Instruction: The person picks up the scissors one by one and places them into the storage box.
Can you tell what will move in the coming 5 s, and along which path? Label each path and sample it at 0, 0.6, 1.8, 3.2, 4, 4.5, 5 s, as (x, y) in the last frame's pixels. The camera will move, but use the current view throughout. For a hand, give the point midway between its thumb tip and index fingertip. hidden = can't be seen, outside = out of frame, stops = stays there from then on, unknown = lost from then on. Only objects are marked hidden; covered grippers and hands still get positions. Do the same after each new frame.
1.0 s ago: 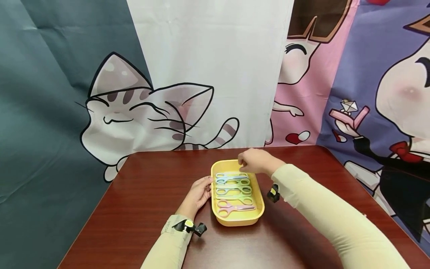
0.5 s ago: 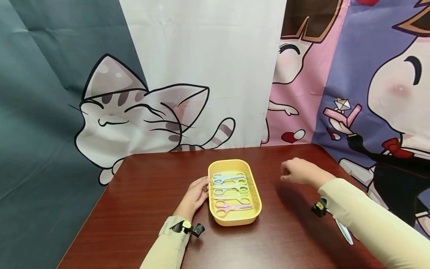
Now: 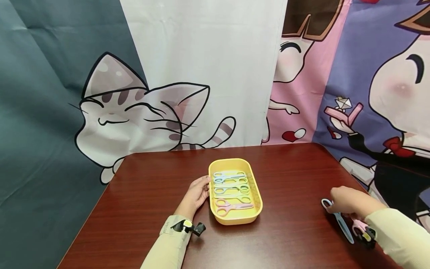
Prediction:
light blue scissors: (338, 217) (340, 217) (246, 173) (231, 194) stops
right hand: (334, 211) (341, 217) (247, 177) (233, 193) (246, 177) (320, 187) (359, 219)

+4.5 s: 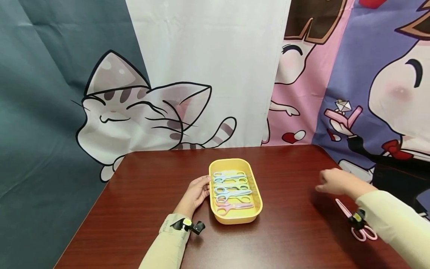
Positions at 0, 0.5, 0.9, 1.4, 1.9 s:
pink scissors: (353, 220) (353, 220) (354, 220) (310, 193) hidden
right hand: (320, 188) (358, 220) (354, 218) (309, 193) unknown

